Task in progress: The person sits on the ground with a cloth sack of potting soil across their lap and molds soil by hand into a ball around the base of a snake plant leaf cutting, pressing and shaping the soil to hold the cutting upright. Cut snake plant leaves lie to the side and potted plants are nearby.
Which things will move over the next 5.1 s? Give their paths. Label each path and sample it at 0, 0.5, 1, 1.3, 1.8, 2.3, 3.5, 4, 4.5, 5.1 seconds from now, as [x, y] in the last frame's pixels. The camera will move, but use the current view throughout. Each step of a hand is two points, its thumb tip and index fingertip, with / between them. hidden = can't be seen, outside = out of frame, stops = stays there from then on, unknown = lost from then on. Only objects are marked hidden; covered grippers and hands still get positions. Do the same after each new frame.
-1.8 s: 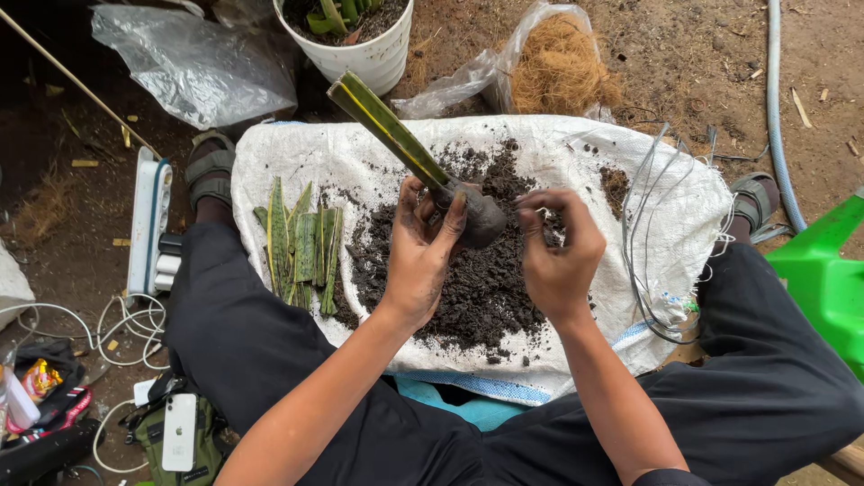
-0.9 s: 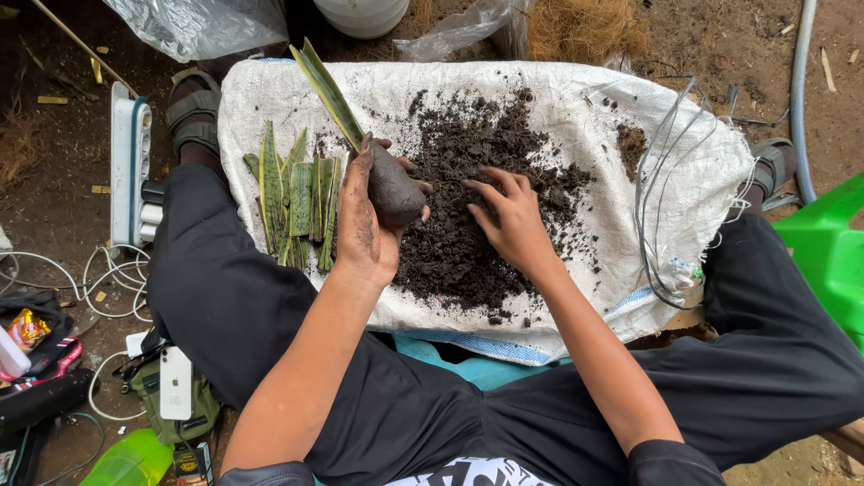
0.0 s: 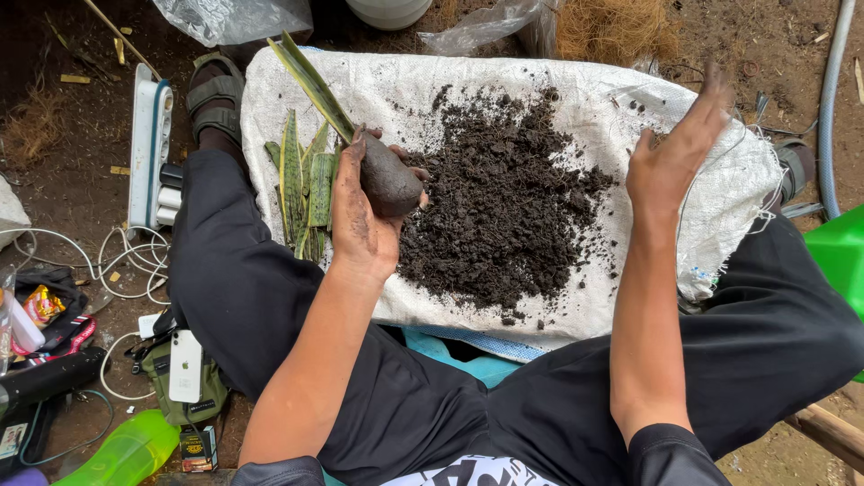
snake plant leaf cutting with soil ball: [373, 157] [349, 155] [340, 155] [343, 152] [348, 156] [409, 173] stops
left hand: [357, 142]/[373, 138] [332, 138]/[349, 131] [321, 137]/[341, 130] [324, 136]/[342, 130] [328, 136]/[348, 132] [399, 156]/[414, 154] stops
right hand: [639, 112]/[670, 76] [414, 208]/[428, 189] [638, 94]/[644, 99] [579, 123]/[602, 102] [476, 154]/[491, 152] [458, 189]/[461, 173] [467, 195]/[478, 185] [640, 130]/[649, 124] [485, 210]/[487, 189] [474, 236]/[478, 214]

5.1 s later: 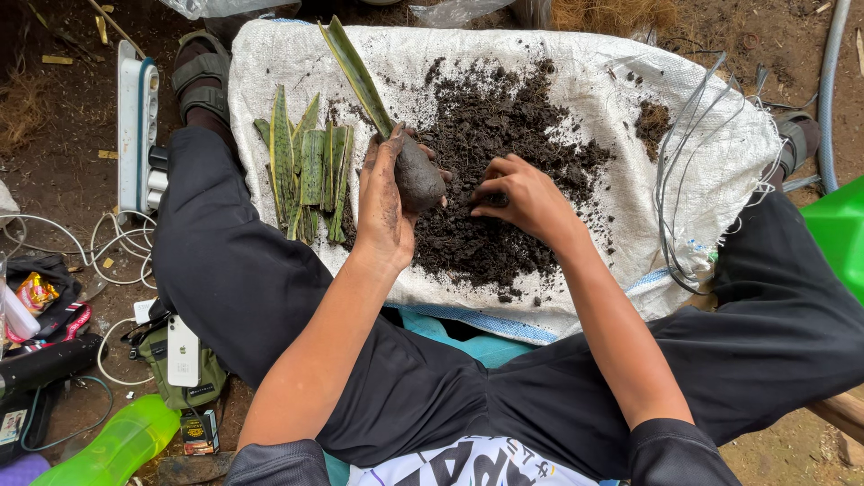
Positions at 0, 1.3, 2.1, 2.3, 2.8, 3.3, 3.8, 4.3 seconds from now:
snake plant leaf cutting with soil ball: [406, 155] [408, 155] [435, 159] [460, 172] [464, 174] [462, 174] [456, 171] [465, 175]
left hand: [395, 137]/[409, 132] [396, 136]/[409, 133] [458, 149]/[450, 144] [497, 184]/[478, 162] [506, 192]/[485, 169] [508, 190]/[478, 168] [504, 184]/[472, 164] [504, 193]/[480, 151]
right hand: [470, 216]/[474, 194] [464, 179]/[470, 173] [558, 140]/[556, 143] [509, 165]/[513, 166] [551, 130]/[555, 131] [528, 168]/[529, 138] [544, 137]/[551, 133] [497, 179]/[496, 148]

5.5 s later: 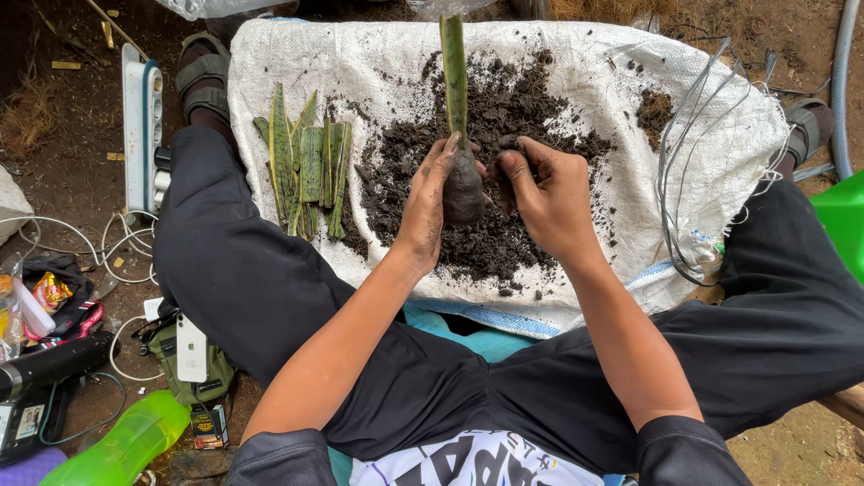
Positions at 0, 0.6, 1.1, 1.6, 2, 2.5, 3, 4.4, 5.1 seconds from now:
snake plant leaf cutting with soil ball: [460, 162] [467, 169] [476, 170] [460, 166] [453, 162] [456, 162] [489, 170] [496, 169] [543, 96]
left hand: [450, 147]/[472, 147] [449, 150]/[467, 133] [458, 158]/[478, 145] [442, 144]/[472, 150] [435, 138]/[465, 147] [445, 140]/[470, 149] [512, 181]/[499, 168] [479, 156]/[505, 152] [575, 127]/[561, 75]
right hand: [500, 157]/[498, 172] [490, 160]/[496, 160] [484, 166]/[484, 154] [509, 169]/[519, 134] [515, 250]/[532, 228] [516, 230]/[534, 214] [545, 167]/[547, 141] [529, 166]/[504, 137] [647, 52]/[529, 48]

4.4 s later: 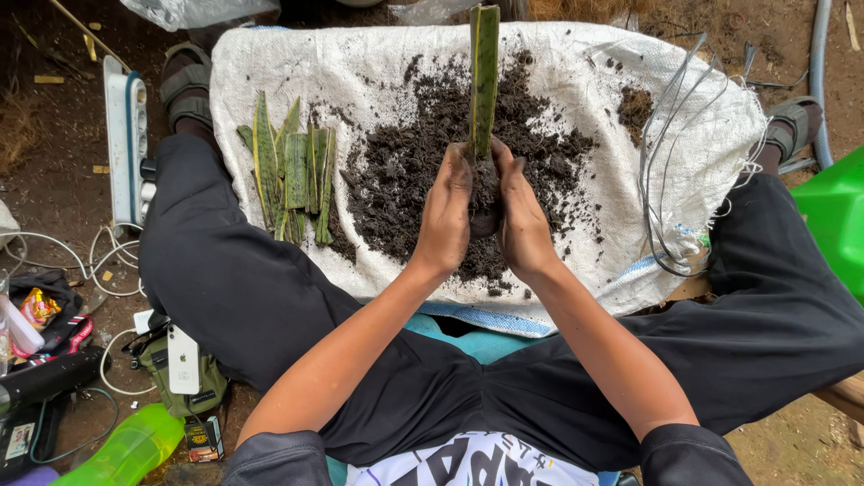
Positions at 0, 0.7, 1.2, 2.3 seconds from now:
snake plant leaf cutting with soil ball: [482, 170] [523, 97] [548, 80] [501, 85]
left hand: [463, 158]/[489, 153] [555, 127]/[540, 76] [560, 105]/[564, 64] [482, 98]/[483, 42]
right hand: [514, 167]/[489, 138] [623, 51]/[508, 50] [629, 51]/[545, 36] [580, 79]/[513, 51]

